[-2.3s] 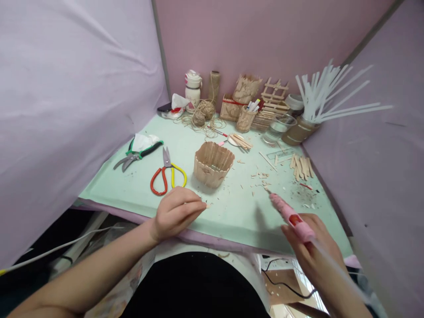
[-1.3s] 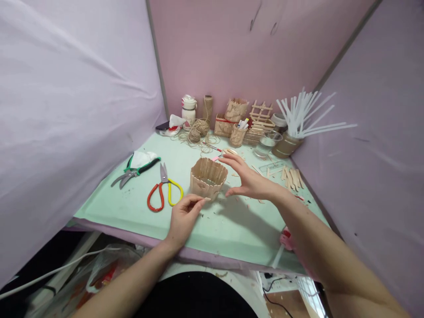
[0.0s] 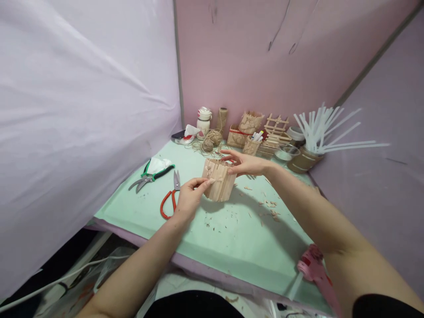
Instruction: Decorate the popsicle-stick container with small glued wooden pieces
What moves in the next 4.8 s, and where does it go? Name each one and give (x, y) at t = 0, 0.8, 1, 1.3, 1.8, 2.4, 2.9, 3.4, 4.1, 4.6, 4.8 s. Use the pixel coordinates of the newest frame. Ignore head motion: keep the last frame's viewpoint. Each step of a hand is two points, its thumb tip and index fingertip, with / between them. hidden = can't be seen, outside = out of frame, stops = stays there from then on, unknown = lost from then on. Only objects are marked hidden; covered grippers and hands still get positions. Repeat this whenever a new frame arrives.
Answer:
left hand: (211, 181)/(210, 182) (212, 180)/(211, 183) (212, 180)/(210, 183) (212, 180)/(210, 184) (211, 180)/(210, 179) (211, 179)/(209, 180) (211, 182)/(212, 179) (211, 181)/(213, 181) (212, 182)/(215, 182) (211, 185)/(211, 178) (208, 180)/(197, 165)

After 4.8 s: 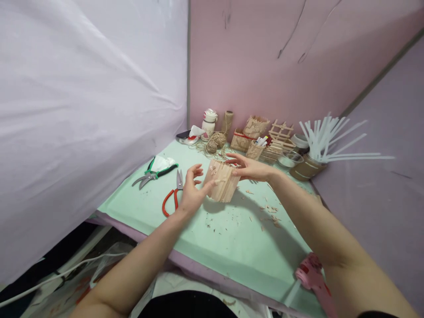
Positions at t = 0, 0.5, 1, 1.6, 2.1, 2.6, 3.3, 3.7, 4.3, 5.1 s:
left hand: (212, 181)/(202, 165) (218, 182)/(212, 161) (218, 181)/(209, 161) (216, 180)/(208, 162) (216, 180)/(208, 161) (209, 169)/(210, 159) (218, 179)/(212, 161) (198, 189)/(199, 186) (267, 211)/(271, 211) (278, 246)/(280, 249)

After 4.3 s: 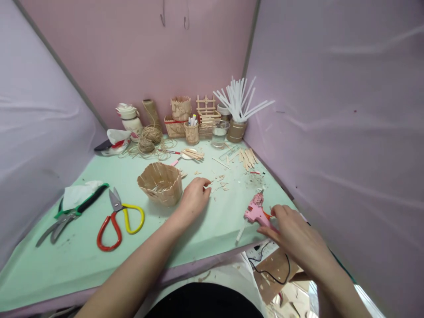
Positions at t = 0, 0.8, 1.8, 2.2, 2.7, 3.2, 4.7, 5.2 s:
small wooden piece: hidden (226, 174) (212, 196) (221, 178) hidden hidden hidden hidden
small wooden piece: hidden hidden hidden hidden hidden (223, 180) (195, 213) (195, 214)
left hand: (209, 187)/(213, 185) (222, 212)/(226, 213) (211, 194)/(212, 196) (211, 195)/(211, 199) (208, 193)/(208, 197) (207, 192)/(207, 195) (195, 211)/(195, 213) (194, 210)/(195, 215)
right hand: (259, 225)/(272, 223) (233, 172)/(230, 177) (213, 191)/(214, 192) (224, 177)/(221, 178) (227, 174)/(225, 176) (227, 177)/(225, 179) (196, 211)/(198, 214) (196, 212)/(198, 215)

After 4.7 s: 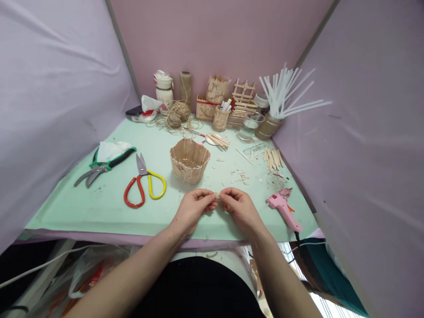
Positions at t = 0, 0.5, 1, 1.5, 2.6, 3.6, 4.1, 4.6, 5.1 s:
small wooden piece: (218, 196) (218, 197) (218, 197) (216, 199) (212, 199) (227, 181) (226, 180) (226, 180) (233, 183)
left hand: (219, 194)/(216, 196) (218, 193)/(217, 197) (220, 197)/(216, 200) (216, 197)/(216, 202) (213, 193)/(210, 195) (225, 182)/(229, 184) (224, 182)/(227, 183) (224, 182)/(227, 184) (231, 183)/(234, 183)
right hand: (219, 194)/(220, 198) (219, 195)/(220, 199) (220, 196)/(220, 201) (218, 197)/(219, 203) (282, 203)/(288, 199) (252, 172)/(248, 175) (247, 174)/(245, 177) (246, 174)/(245, 178) (251, 174)/(250, 177)

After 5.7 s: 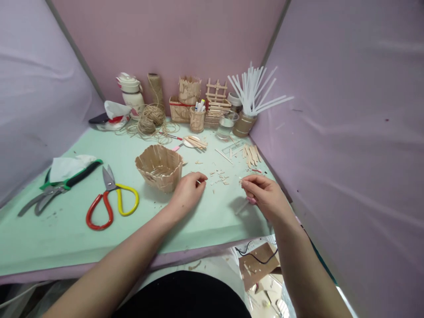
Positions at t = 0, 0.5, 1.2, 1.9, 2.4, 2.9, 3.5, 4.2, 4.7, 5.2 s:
small wooden piece: (240, 181) (255, 196) (252, 196) (219, 197) (198, 197) (196, 198) (197, 198) (195, 212) stops
small wooden piece: hidden hidden (213, 183) (205, 190) (196, 195) (196, 199) (196, 200) (185, 207) (183, 205) (181, 205)
left hand: (203, 182)/(208, 181) (210, 177)/(215, 177) (211, 182)/(213, 185) (206, 193)/(205, 192) (197, 196)/(196, 192) (197, 197)/(192, 194) (197, 197)/(193, 196) (185, 206)/(184, 205) (182, 205)/(181, 204) (182, 202)/(180, 202)
right hand: (243, 181)/(242, 184) (256, 195)/(255, 196) (252, 196)/(250, 198) (220, 196)/(219, 199) (201, 195)/(201, 199) (198, 196)/(199, 200) (199, 196)/(199, 201) (202, 209)/(200, 215) (226, 202)/(227, 200) unknown

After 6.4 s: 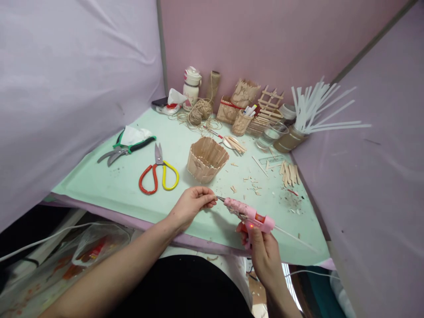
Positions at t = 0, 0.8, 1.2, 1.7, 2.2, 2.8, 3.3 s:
pink hot glue gun: (253, 218) (251, 217) (252, 217) (252, 218) (252, 218) (252, 218) (293, 222)
right hand: (253, 224)/(238, 230) (252, 223)/(240, 233) (252, 223)/(240, 234) (252, 222)/(241, 234) (253, 223)/(242, 235) (251, 224)/(242, 237) (290, 226)/(292, 223)

